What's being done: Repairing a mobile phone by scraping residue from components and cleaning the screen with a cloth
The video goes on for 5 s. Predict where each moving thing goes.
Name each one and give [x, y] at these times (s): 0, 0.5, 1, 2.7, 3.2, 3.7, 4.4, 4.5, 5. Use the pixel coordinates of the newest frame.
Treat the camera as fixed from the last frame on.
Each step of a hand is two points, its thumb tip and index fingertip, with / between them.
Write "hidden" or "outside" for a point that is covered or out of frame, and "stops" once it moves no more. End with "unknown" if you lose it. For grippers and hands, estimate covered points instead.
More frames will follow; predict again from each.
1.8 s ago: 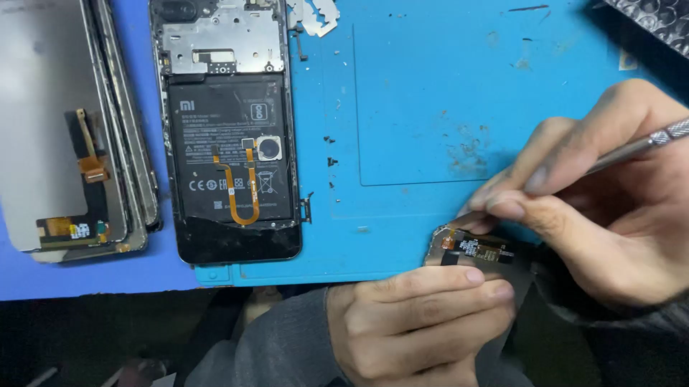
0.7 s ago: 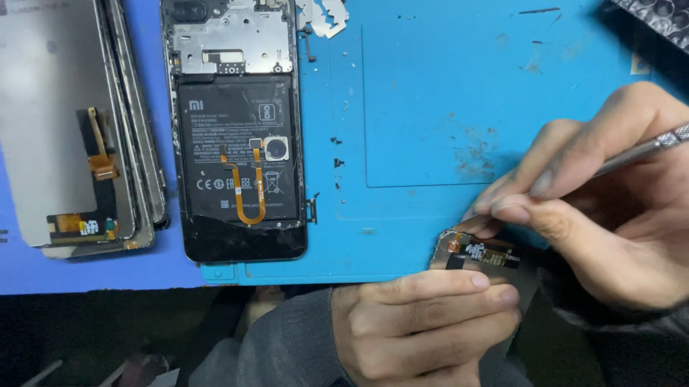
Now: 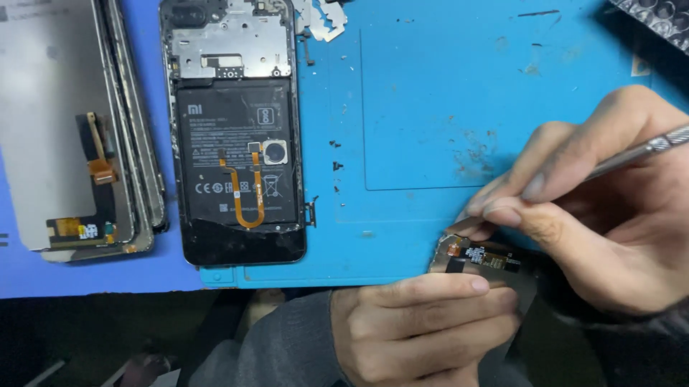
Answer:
phone display panel with flex cable: [477, 288] [473, 286] [471, 288] [472, 306] [482, 309] stops
metal spatula pry tool: [619, 161] [613, 157] [620, 161] hidden outside [573, 232] [660, 181] [645, 204] [541, 241]
left hand: [484, 370]/[487, 351] [481, 366]/[488, 346] [478, 365]/[471, 356] [480, 355]/[472, 357] [495, 371]/[491, 354] [485, 357]/[492, 344] [474, 366]/[506, 326] [472, 361]/[512, 317] [489, 362]/[497, 346]

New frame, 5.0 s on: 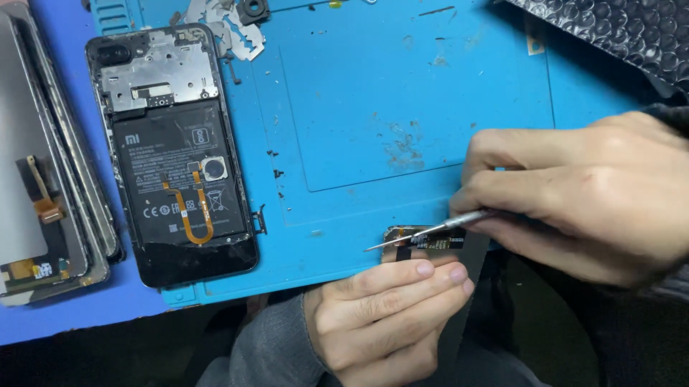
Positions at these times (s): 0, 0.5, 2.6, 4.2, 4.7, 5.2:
left hand: [435, 334]/[449, 320] [433, 335]/[458, 301] [460, 304]/[477, 300] [469, 330]/[485, 294] stops
right hand: [478, 218]/[455, 206] [475, 218]/[472, 217] unknown

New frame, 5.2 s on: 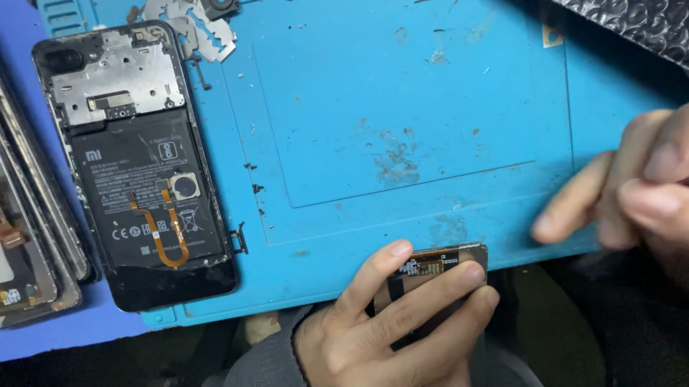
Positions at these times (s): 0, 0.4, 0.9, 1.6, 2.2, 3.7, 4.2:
metal spatula pry tool: hidden [524, 207] [504, 200] [663, 115] [507, 240] [665, 176] [540, 217]
left hand: [468, 349]/[489, 307] [462, 362]/[459, 348] [467, 359]/[465, 353] [469, 352]/[462, 351] [468, 358]/[463, 354] [474, 351]/[463, 355] [458, 347]/[465, 337]
right hand: [642, 187]/[647, 168] [488, 253]/[486, 240] [501, 227]/[500, 223] [585, 174]/[582, 133] [492, 235]/[482, 232] [588, 180]/[587, 186] [521, 213]/[505, 208]

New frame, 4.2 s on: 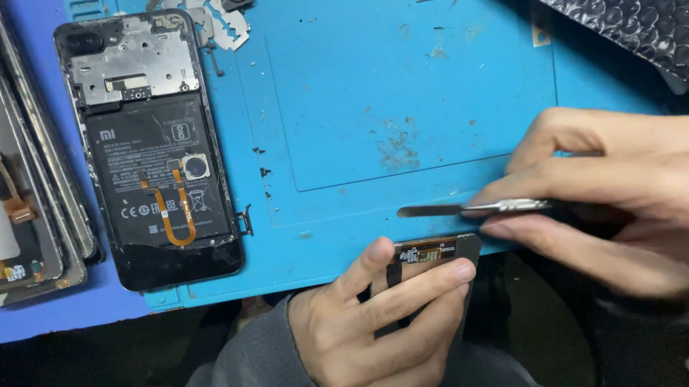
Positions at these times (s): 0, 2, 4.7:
metal spatula pry tool: [527, 204] [603, 169] [614, 175]
left hand: [451, 327]/[458, 321] [442, 280]/[448, 286] [431, 303]/[440, 298]
right hand: [510, 200]/[495, 197] [542, 187]/[550, 180] [520, 194]/[541, 203]

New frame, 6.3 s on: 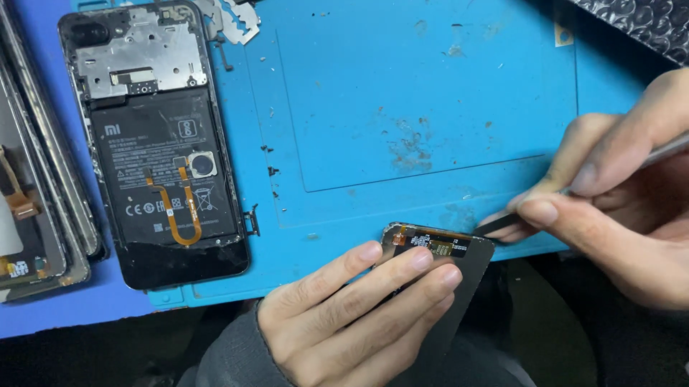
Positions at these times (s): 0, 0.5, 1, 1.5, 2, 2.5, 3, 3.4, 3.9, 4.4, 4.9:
metal spatula pry tool: hidden hidden hidden [511, 214] [486, 226] [680, 168] [660, 173] [636, 178] [654, 211] [648, 223] [653, 214]

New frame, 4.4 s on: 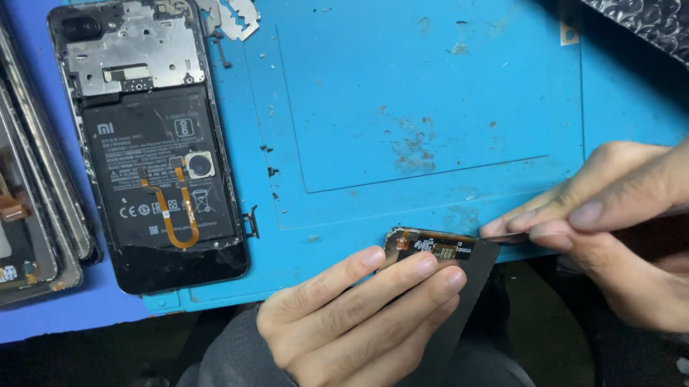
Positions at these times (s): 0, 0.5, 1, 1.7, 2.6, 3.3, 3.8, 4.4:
metal spatula pry tool: [651, 215] [657, 206] [645, 222] [620, 233] [626, 245] [543, 274] [535, 273] hidden
right hand: [544, 217]/[541, 221] [536, 214]/[539, 234] [534, 225]/[560, 225] [529, 223]/[558, 232] [592, 273]/[562, 246] [554, 277]/[511, 246] [548, 291]/[501, 248] [679, 169]/[602, 164]

